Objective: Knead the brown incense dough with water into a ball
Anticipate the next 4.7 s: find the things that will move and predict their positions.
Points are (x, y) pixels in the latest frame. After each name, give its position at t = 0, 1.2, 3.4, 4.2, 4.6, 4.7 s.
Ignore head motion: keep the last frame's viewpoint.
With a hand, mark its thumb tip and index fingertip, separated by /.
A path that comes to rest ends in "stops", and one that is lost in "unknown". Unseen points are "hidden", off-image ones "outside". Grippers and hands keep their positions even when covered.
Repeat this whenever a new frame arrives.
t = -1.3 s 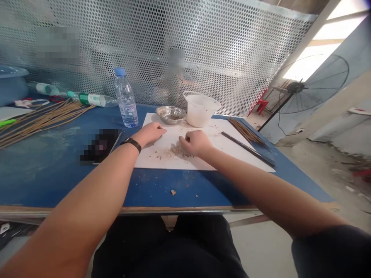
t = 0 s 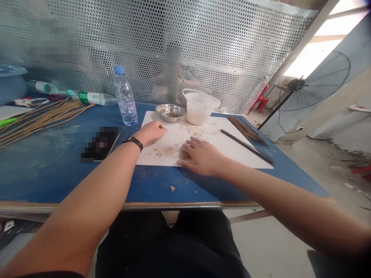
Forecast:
brown incense dough lump: (187, 157) (193, 140) (190, 155) (193, 160) stops
left hand: (166, 133)/(162, 134) (198, 129)/(197, 128) (206, 138)/(196, 136) (210, 149)/(203, 135) (207, 157)/(202, 143) (197, 160)/(193, 155)

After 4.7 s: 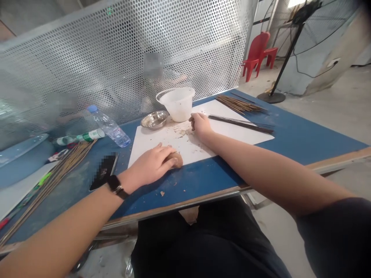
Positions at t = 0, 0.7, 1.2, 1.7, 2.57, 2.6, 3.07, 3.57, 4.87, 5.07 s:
brown incense dough lump: (175, 160) (156, 157) (164, 160) (161, 167) (154, 182) (154, 183) (148, 163) (152, 166) (161, 151) (161, 154)
left hand: (177, 161)/(177, 156) (165, 153)/(159, 160) (169, 150)/(166, 150) (175, 149)/(167, 141) (164, 168)/(158, 173) (164, 170)/(159, 174) (156, 167)/(157, 154) (148, 159)/(158, 155) (167, 138)/(166, 139) (166, 144)/(166, 142)
right hand: (192, 115)/(192, 120) (190, 117)/(189, 122) (190, 118)/(190, 122) (188, 119)/(188, 124) (188, 120)/(188, 124) (188, 120)/(188, 124) (188, 120)/(188, 124) (186, 122)/(187, 126) stops

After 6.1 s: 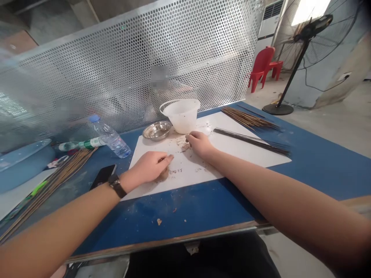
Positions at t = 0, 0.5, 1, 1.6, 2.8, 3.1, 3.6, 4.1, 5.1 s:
brown incense dough lump: (162, 172) (166, 172) (169, 171) (162, 180) (170, 167) (171, 164) (171, 168) (147, 171) (153, 177)
left hand: (173, 157)/(166, 170) (178, 159)/(174, 147) (177, 154)/(177, 147) (167, 172)/(164, 180) unknown

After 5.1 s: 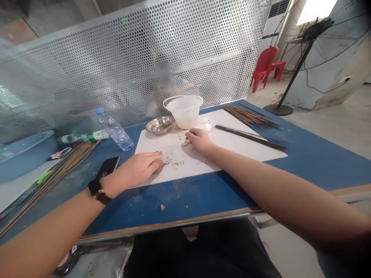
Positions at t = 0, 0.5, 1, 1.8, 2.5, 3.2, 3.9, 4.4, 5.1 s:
brown incense dough lump: (157, 168) (161, 162) (154, 171) (159, 165) (152, 166) (158, 163) (164, 164) (165, 157) (165, 159)
left hand: (163, 161)/(163, 163) (176, 144)/(175, 139) (160, 163)/(163, 164) (163, 172)/(170, 161) (158, 174)/(160, 163) (160, 158)/(168, 157) (175, 153)/(174, 151) (179, 141)/(177, 135) (178, 150)/(178, 146)

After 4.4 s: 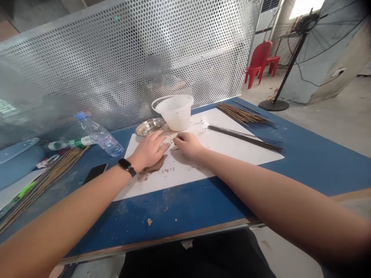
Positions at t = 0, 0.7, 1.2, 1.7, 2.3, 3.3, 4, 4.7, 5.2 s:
brown incense dough lump: (155, 164) (155, 166) (155, 167) (149, 162) (151, 164) (157, 168) (141, 172) (160, 166) (157, 169)
left hand: (169, 146)/(168, 139) (168, 156)/(169, 151) (162, 172)/(164, 158) (149, 167)/(158, 150) (159, 161)/(159, 159) (167, 159)/(163, 150) (148, 179)/(143, 168) (171, 175)/(166, 163) (168, 174)/(162, 162)

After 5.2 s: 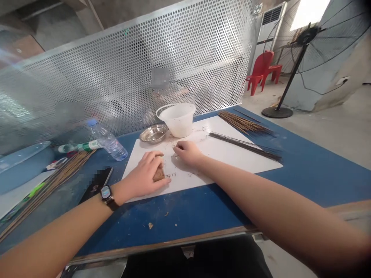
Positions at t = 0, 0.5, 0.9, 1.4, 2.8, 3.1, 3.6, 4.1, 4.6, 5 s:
brown incense dough lump: (159, 174) (154, 180) (150, 185) (154, 173) hidden (162, 169) (160, 173) (160, 177) (143, 190) (156, 182)
left hand: (169, 179)/(164, 168) (173, 175)/(171, 169) (161, 180)/(154, 188) (157, 179)/(158, 167) (177, 150)/(167, 139) (169, 166)/(163, 153) (169, 160)/(162, 163) (169, 164)/(170, 163) (147, 188)/(150, 184) (171, 167)/(174, 150)

